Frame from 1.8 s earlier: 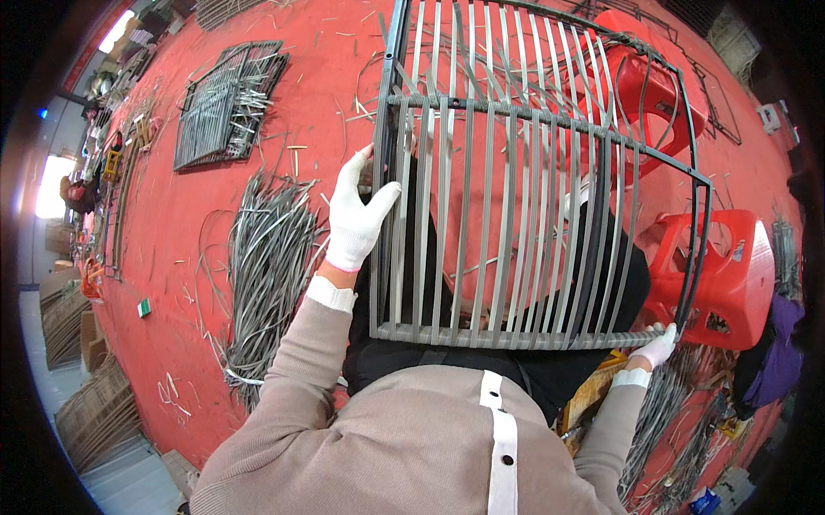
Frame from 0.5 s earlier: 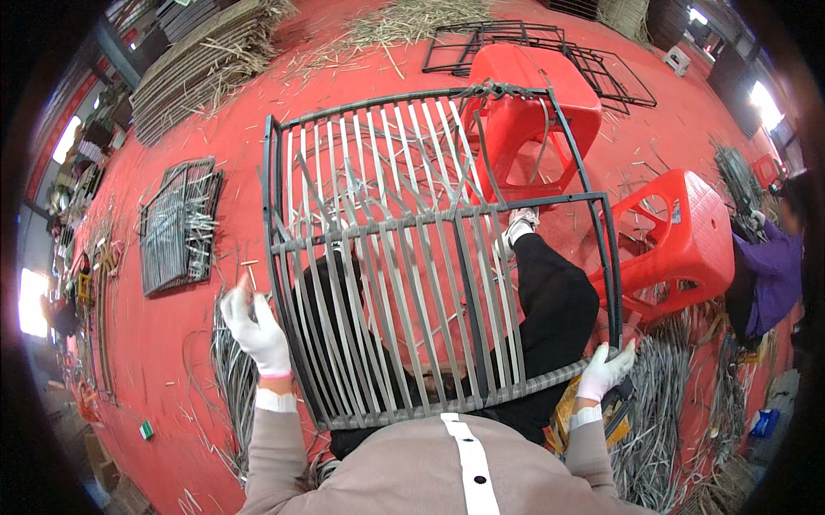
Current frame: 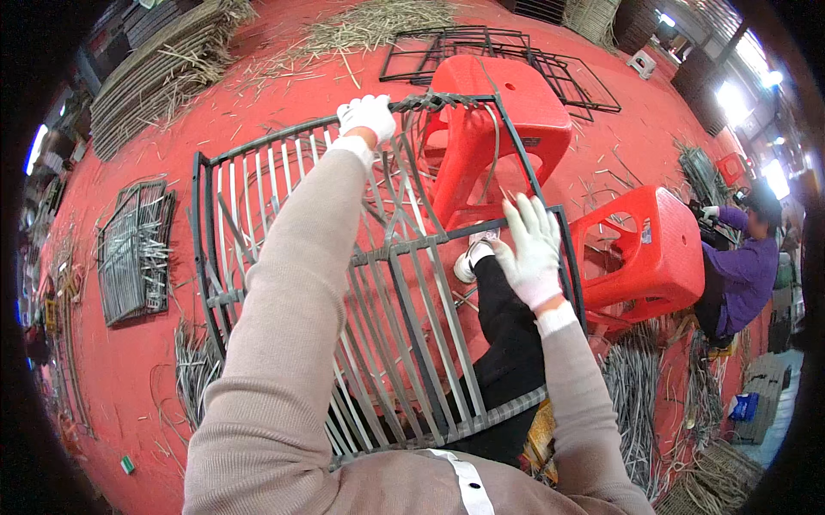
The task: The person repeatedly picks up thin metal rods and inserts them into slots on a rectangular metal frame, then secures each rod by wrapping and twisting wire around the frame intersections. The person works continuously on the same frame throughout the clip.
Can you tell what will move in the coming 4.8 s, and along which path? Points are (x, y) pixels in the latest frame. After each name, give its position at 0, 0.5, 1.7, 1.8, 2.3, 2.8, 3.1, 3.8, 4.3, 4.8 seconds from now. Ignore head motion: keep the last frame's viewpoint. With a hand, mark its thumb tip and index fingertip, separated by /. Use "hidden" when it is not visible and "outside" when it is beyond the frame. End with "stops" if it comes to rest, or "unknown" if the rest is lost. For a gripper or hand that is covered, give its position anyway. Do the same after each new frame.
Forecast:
metal frame woven with gray strips: (380, 255) (382, 285) (367, 291) (370, 293) (374, 288) (380, 290) (382, 290) (390, 281) (377, 264) (390, 251)
gray plastic rattan strip: hidden (441, 185) (408, 132) (414, 136) (415, 124) (464, 156) (422, 153) (435, 182) (465, 255) (477, 275)
left hand: (383, 113)/(384, 102) (404, 128)/(399, 118) (404, 113)/(401, 107) (406, 114)/(401, 110) (410, 116)/(403, 109) (410, 113)/(409, 111) (407, 114)/(401, 114) (419, 117)/(414, 118) (523, 319)/(520, 312) (505, 375)/(496, 373)
right hand: (498, 244)/(509, 210) (456, 171)/(448, 170) (403, 73)/(408, 82) (416, 82)/(424, 86) (406, 94)/(420, 96) (467, 234)/(460, 234) (409, 132)/(405, 129) (423, 147)/(414, 143) (502, 359)/(498, 373) (532, 414)/(524, 404)

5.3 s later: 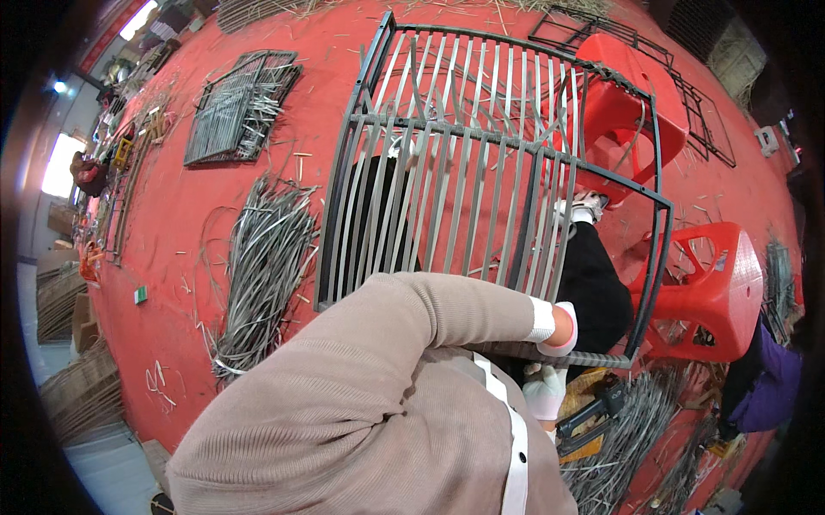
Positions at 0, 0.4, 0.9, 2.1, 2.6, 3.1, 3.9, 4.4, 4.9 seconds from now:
metal frame woven with gray strips: (505, 152) (511, 159) (502, 180) (505, 170) (505, 169) (511, 168) (512, 172) (508, 174) (501, 160)
gray plastic rattan strip: (569, 206) (567, 218) (562, 230) (579, 182) (581, 182) (568, 211) (568, 199) (573, 188) (578, 173)
left hand: (542, 352)/(547, 348) (554, 341)/(550, 338) (565, 139)/(571, 135) (570, 165)/(566, 161) (588, 179)/(576, 172) (585, 175)/(571, 169) (573, 180)/(558, 175) (576, 188)/(570, 187) (581, 177)/(567, 168)
right hand: (547, 364)/(557, 346) (535, 358)/(530, 362) (523, 368)/(514, 375) (602, 132)/(591, 144) (587, 131)/(574, 140) (518, 325)/(534, 308) (570, 221)/(567, 229) (605, 193)/(591, 195) (610, 129)/(593, 140)

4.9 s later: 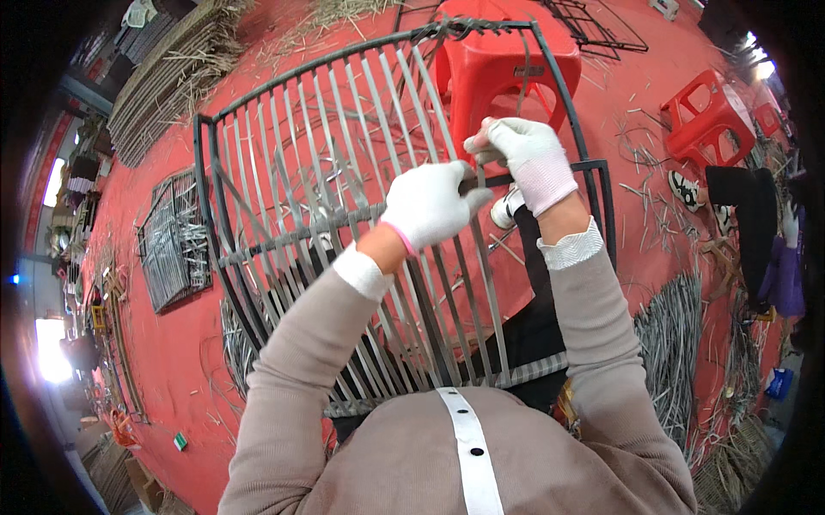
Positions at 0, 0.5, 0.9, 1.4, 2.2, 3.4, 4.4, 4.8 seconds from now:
metal frame woven with gray strips: (393, 216) (374, 213) (368, 214) (421, 210) (394, 194) (417, 206) (401, 213) (399, 215)
black pneumatic nail gun: (591, 388) (591, 388) (591, 388) (591, 388) (591, 388) (591, 388) (548, 200) (546, 195)
gray plastic rattan strip: (474, 187) (425, 176) (421, 175) (493, 184) (512, 188) (492, 176) (487, 184) (486, 186)
left hand: (479, 188)/(464, 182) (435, 198)/(418, 199) (436, 194)/(416, 202) (505, 189)/(487, 191) (519, 188)/(506, 191) (494, 186)/(481, 176) (491, 166)/(480, 163) (492, 159)/(488, 166)
right hand: (485, 122)/(474, 144) (562, 86)/(547, 102) (535, 90)/(515, 108) (545, 239)/(532, 228) (514, 176)/(509, 169) (627, 354)/(642, 344) (563, 231)/(564, 230) (559, 222)/(562, 229)

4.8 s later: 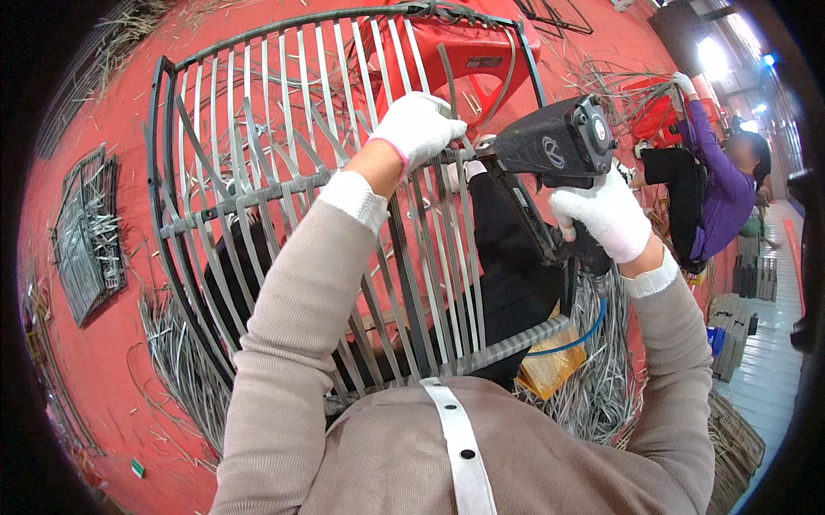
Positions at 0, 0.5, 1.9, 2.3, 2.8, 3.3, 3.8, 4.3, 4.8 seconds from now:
metal frame woven with gray strips: (351, 183) (352, 181) (345, 187) (334, 205) (334, 209) (324, 211) (335, 218) stops
black pneumatic nail gun: (552, 170) (551, 166) (569, 344) stops
gray plastic rattan strip: (459, 152) (460, 151) (438, 157) (406, 140) stops
gray plastic rattan strip: hidden hidden hidden (376, 15) (370, 21) (358, 27) stops
left hand: (466, 124)/(455, 130) (463, 122)/(447, 124) (421, 145)/(424, 145) (331, 19)/(331, 15) (332, 17)/(328, 13) (338, 14)/(336, 7) (339, 19)/(335, 20) (346, 11)/(339, 11) (349, 13)/(341, 20)
right hand: (554, 197)/(557, 204) (555, 197)/(558, 204) (560, 144)/(554, 133) (369, 34)/(358, 29) (359, 18)/(358, 28) (332, 1)/(338, 3) (353, 30)/(358, 41) (357, 13)/(360, 15) (351, 19)/(349, 26)

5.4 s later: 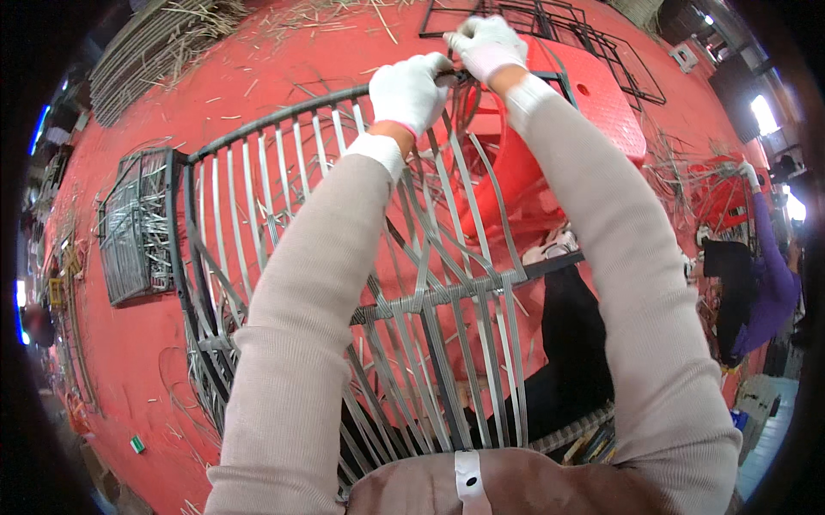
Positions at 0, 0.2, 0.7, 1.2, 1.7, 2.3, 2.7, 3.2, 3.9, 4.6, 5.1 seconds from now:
metal frame woven with gray strips: (412, 303) (407, 303) (410, 303) (412, 301) (411, 287) (408, 266) (406, 254) (440, 321) (421, 289) (421, 285) (441, 297)
gray plastic rattan strip: (464, 100) (465, 105) (451, 127) (448, 138) (474, 161) (506, 255) (498, 281) (523, 342) (517, 269) (522, 261) (520, 263)
left hand: (449, 77)/(444, 69) (451, 76)/(445, 68) (455, 82)/(445, 79) (458, 78)/(440, 86) (448, 86)/(437, 76) (524, 393)/(519, 391) (518, 421)/(516, 415) (509, 260)/(515, 241) (500, 239)/(484, 226) (525, 249)/(506, 246) (531, 254)/(519, 240)
right hand: (450, 36)/(464, 34) (580, 219)/(574, 213) (459, 90)/(460, 84) (461, 93)/(469, 92) (484, 168)/(486, 152) (564, 421)/(567, 410) (526, 433)/(516, 428) (524, 445)/(514, 455) (514, 175)/(500, 198) (584, 201)/(550, 207) (529, 170)/(505, 192)

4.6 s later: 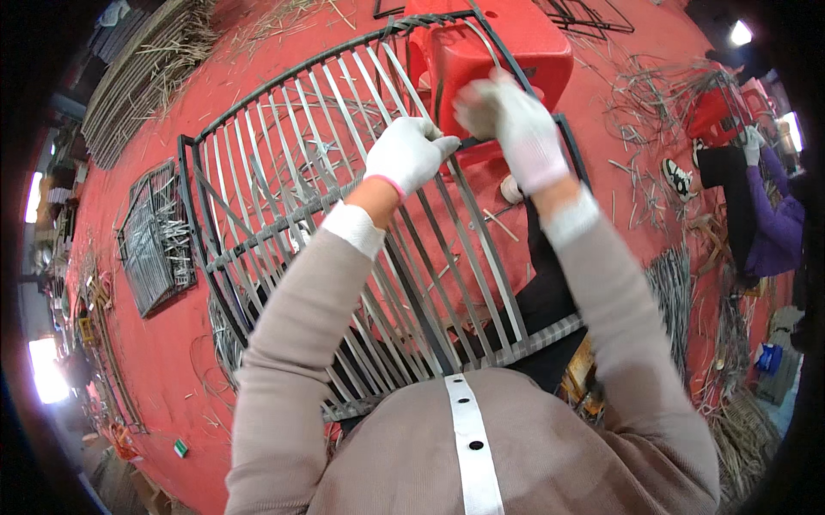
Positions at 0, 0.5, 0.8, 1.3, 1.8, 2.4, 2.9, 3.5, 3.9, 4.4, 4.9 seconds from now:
black pneumatic nail gun: hidden hidden hidden hidden hidden hidden (611, 351) (670, 260) (511, 157) (508, 160) (647, 348)
gray plastic rattan strip: (456, 154) (448, 151) (461, 167) (456, 151) (467, 152) (463, 161) (488, 150) (462, 146) (469, 147) (473, 150) (467, 142)
left hand: (456, 144)/(443, 148) (454, 141)/(444, 134) (463, 142)/(454, 161) (441, 143)/(441, 143) (470, 155)/(460, 150) (473, 162)/(458, 153) (479, 144)/(472, 138) (465, 129)/(457, 132) (469, 124)/(455, 127) (470, 127)/(459, 127) (465, 132)/(449, 137)
right hand: (491, 87)/(467, 103) (427, 74)/(417, 98) (473, 160)/(470, 173) (484, 111)/(482, 137) (508, 106)/(498, 118) (483, 122)/(473, 138) (595, 362)/(617, 358) (660, 278)/(658, 297) (540, 179)/(554, 191) (544, 178)/(558, 189) (639, 349)/(640, 346)

